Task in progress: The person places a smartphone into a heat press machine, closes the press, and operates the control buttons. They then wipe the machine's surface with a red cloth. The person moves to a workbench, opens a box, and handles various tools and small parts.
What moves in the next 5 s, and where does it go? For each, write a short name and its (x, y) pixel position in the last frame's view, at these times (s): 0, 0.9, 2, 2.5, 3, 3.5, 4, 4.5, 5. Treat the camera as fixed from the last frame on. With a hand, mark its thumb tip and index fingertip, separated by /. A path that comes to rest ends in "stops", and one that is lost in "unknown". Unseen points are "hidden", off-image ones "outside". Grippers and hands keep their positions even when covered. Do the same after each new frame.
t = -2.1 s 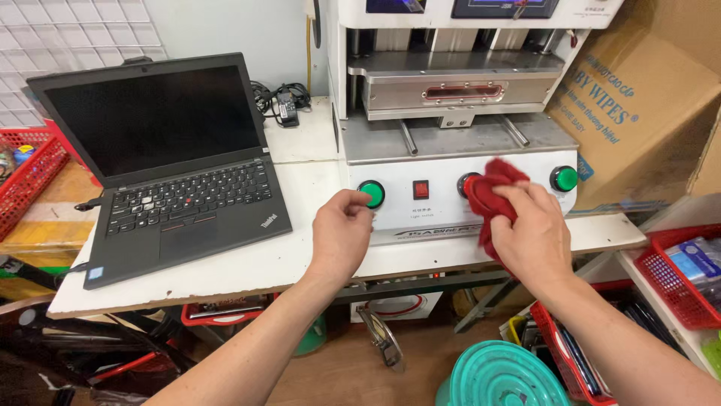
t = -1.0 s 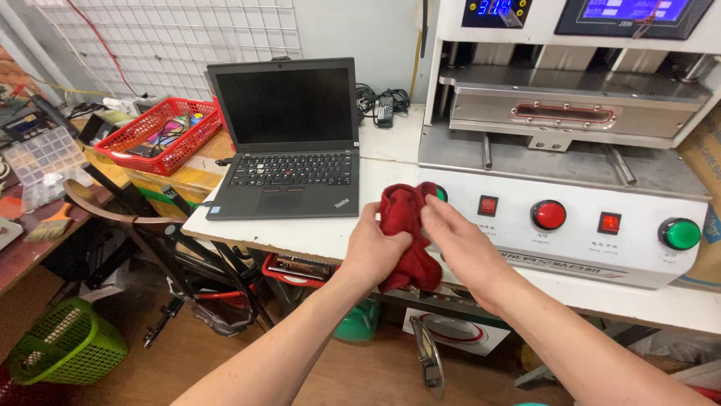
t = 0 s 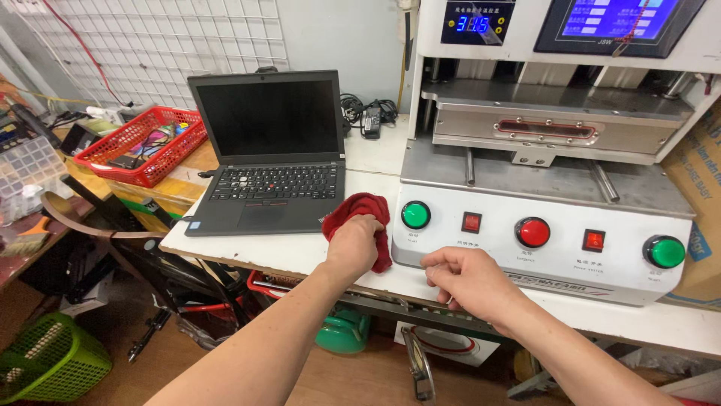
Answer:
red cloth: (358, 223) (354, 239) hidden hidden hidden hidden hidden hidden hidden
left hand: (372, 239)/(381, 230) (351, 267)/(349, 256) outside outside outside outside outside outside outside
right hand: (429, 273)/(423, 270) (354, 294)/(345, 294) outside outside outside (52, 197)/(64, 196) (47, 192)/(49, 190) (11, 236)/(5, 233) (39, 238)/(35, 233)

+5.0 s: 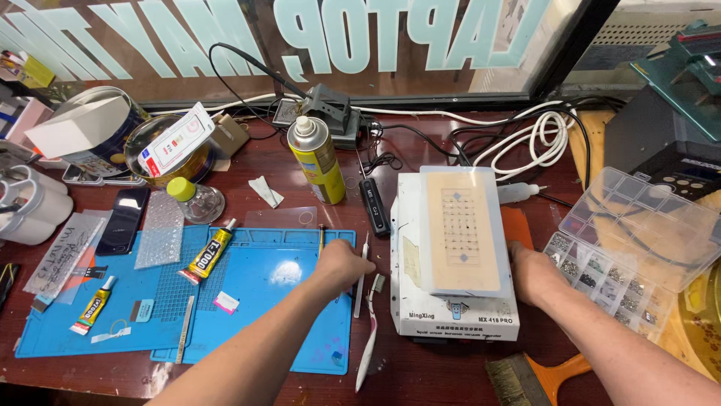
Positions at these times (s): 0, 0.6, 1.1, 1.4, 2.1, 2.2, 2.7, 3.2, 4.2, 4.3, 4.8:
gold precision screwdriver: (321, 239) (321, 239) (323, 237) (324, 235) (288, 218) (289, 222) (259, 211) (113, 215) outside outside outside
silver precision screwdriver: hidden hidden (538, 224) (573, 144) (327, 216) (318, 218) (288, 214) (133, 204) outside outside outside
orange plastic film: (516, 228) (516, 228) (550, 207) (548, 151) (322, 225) (319, 228) (342, 277) (342, 277) hidden hidden hidden
left hand: (368, 270)/(354, 267) (381, 271)/(357, 265) (315, 219)/(314, 225) (327, 247)/(316, 249) (326, 239)/(322, 225) (322, 238)/(319, 234) (277, 231)/(286, 229) (162, 241)/(172, 228) outside outside outside
right hand: (506, 270)/(507, 247) (503, 275)/(503, 259) (536, 234)/(540, 239) (578, 167)/(572, 160) (328, 215)/(331, 214) (321, 209)/(324, 212) (275, 209)/(281, 200) (106, 230)/(125, 222) outside outside outside

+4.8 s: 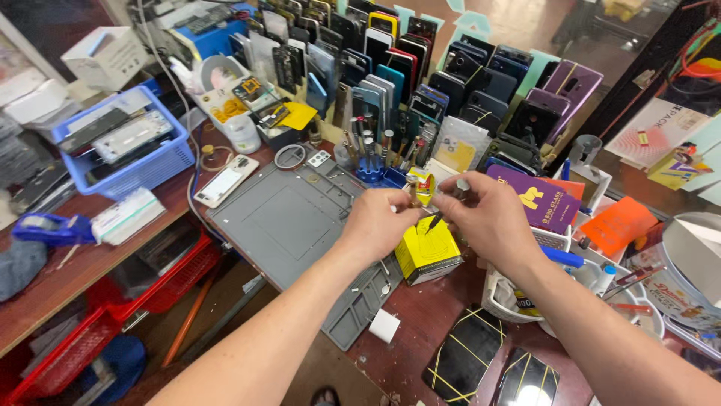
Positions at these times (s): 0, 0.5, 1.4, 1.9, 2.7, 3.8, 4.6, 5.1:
small white wipe: hidden hidden hidden hidden hidden (520, 315) (549, 323) (514, 302)
gold precision screwdriver: (413, 192) (352, 149) (398, 169) hidden hidden hidden hidden hidden
silver precision screwdriver: (451, 201) (437, 146) (405, 162) hidden hidden hidden hidden hidden
yellow cardboard box: (428, 249) (428, 249) (428, 249) (428, 249) (452, 280) hidden (456, 291) (456, 291)
crumpled white wad: hidden hidden (542, 283) (542, 283) (542, 283) (542, 283) (475, 269) (466, 284)
left hand: (420, 217)/(412, 213) (372, 158)/(370, 153) (400, 175)/(397, 177) (390, 185)/(386, 176) (438, 281)/(436, 276) (524, 257)/(530, 296) (452, 263)/(455, 263) (483, 271)/(492, 262)
right hand: (441, 204)/(444, 198) (429, 143)/(432, 142) (399, 161)/(406, 158) (423, 167)/(435, 152) (468, 313)/(478, 309) (521, 324)/(528, 320) (541, 328)/(539, 335) (513, 309)/(514, 312)

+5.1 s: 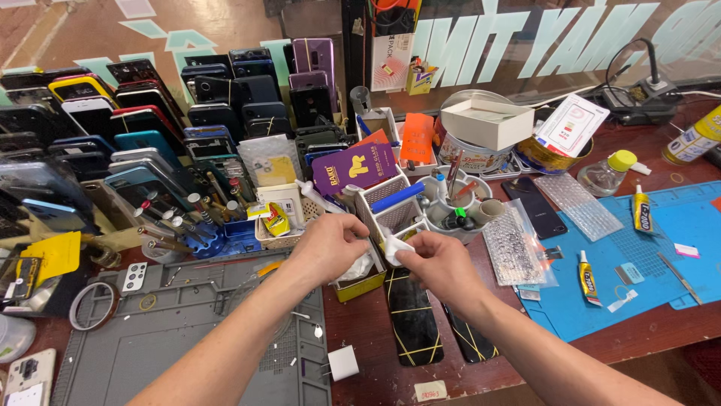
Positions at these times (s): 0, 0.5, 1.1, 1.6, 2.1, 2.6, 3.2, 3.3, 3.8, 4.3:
small white wipe: (395, 249) (362, 261) hidden hidden hidden hidden hidden hidden hidden hidden
small yellow glue tube: (587, 280) (587, 280) (587, 280) (573, 299) (603, 240) (524, 226) (407, 221) (413, 220) hidden hidden
large yellow T-7000 glue tube: (641, 211) (641, 211) (641, 211) (632, 217) (646, 197) (582, 175) (428, 198) (427, 198) (438, 205) (435, 211)
left hand: (360, 248)/(360, 234) (353, 269)/(356, 255) (521, 267)/(515, 257) (589, 277)/(564, 262) (600, 218)/(599, 224) (519, 203)/(524, 200) (393, 224)/(394, 208) (399, 219)/(403, 204) (408, 223)/(405, 200) (505, 186)/(502, 178)
right hand: (399, 255)/(401, 256) (370, 268)/(365, 255) (589, 239)/(595, 230) (648, 237)/(635, 226) (644, 203)/(643, 200) (592, 184)/(584, 178) (433, 194)/(428, 191) (432, 195)/(428, 191) (447, 198)/(443, 182) (597, 170)/(629, 161)

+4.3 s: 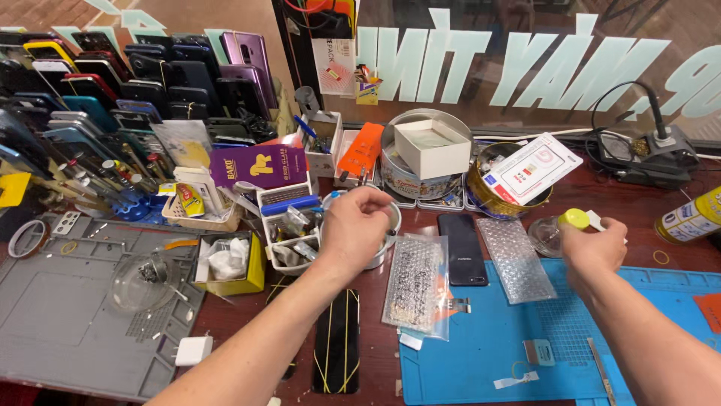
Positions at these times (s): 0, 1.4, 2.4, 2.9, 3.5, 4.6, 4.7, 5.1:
clear bottle with yellow cap: (558, 232) (257, 292) (221, 304) stops
bubble bag with handwriting: (413, 282) (413, 282) (413, 282) (430, 282) (427, 268) (422, 278) stops
clear bubble wrap sleeve: (515, 259) (515, 259) (515, 259) (514, 249) (515, 275) (538, 272) (534, 273) (535, 279)
dark blue smartphone: (462, 249) (462, 249) (462, 249) (462, 249) (462, 249) (474, 248) (468, 243) (474, 237)
left hand: (387, 211)/(390, 201) (239, 321)/(234, 272) (294, 336)/(285, 338) (437, 302)/(400, 268) (425, 275)/(419, 271) (480, 274)/(461, 253) (489, 273)/(465, 251) (494, 272)/(478, 252)
right hand: (561, 221)/(606, 219) (244, 318)/(255, 281) (290, 303)/(294, 285) (510, 280)/(531, 250) (543, 287)/(551, 260) (548, 294)/(568, 259) (550, 298)/(562, 265) (575, 310)/(576, 295)

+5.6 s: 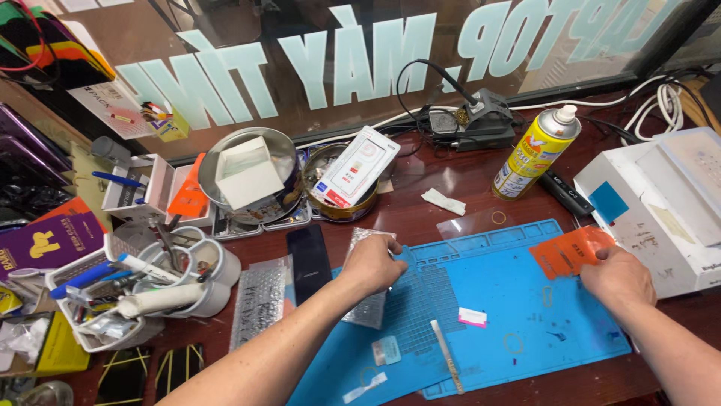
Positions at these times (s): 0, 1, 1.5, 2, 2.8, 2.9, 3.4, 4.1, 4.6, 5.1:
orange plastic film: (571, 251) (475, 233) (469, 244) (469, 244) (469, 244) (469, 244) (469, 244) (469, 244) hidden hidden
pink and white toothbrush: (620, 298) (658, 278) (625, 289) (584, 290) (527, 278) (518, 281) (359, 338) outside outside outside
slim silver metal tool: (597, 273) (597, 273) (527, 258) (513, 278) (449, 272) (449, 275) (363, 291) (159, 295) (24, 293) (0, 309)
black thread snips: hidden (604, 248) (604, 248) (576, 242) (463, 244) (459, 247) (356, 266) (151, 283) outside outside
black electric rotary tool: (566, 195) (566, 195) (566, 195) (566, 195) (552, 191) (557, 195) (429, 261) (260, 142) (116, 93) (109, 75)
left hand: (403, 266)/(396, 251) (476, 227)/(464, 200) (540, 227)/(546, 242) (526, 236)/(523, 251) (458, 227)/(465, 227) (444, 232)/(452, 229) (370, 237)/(373, 248) (184, 234)/(196, 257) (48, 223)/(63, 235) outside/(6, 259)
right hand: (583, 269)/(600, 251) (601, 289)/(610, 284) (556, 279)/(555, 270) (564, 265)/(571, 258) (550, 217)/(564, 194) (557, 217)/(566, 190) (444, 249)/(433, 251) (270, 108)/(279, 119) (100, 40)/(123, 67) (83, 35)/(113, 49)

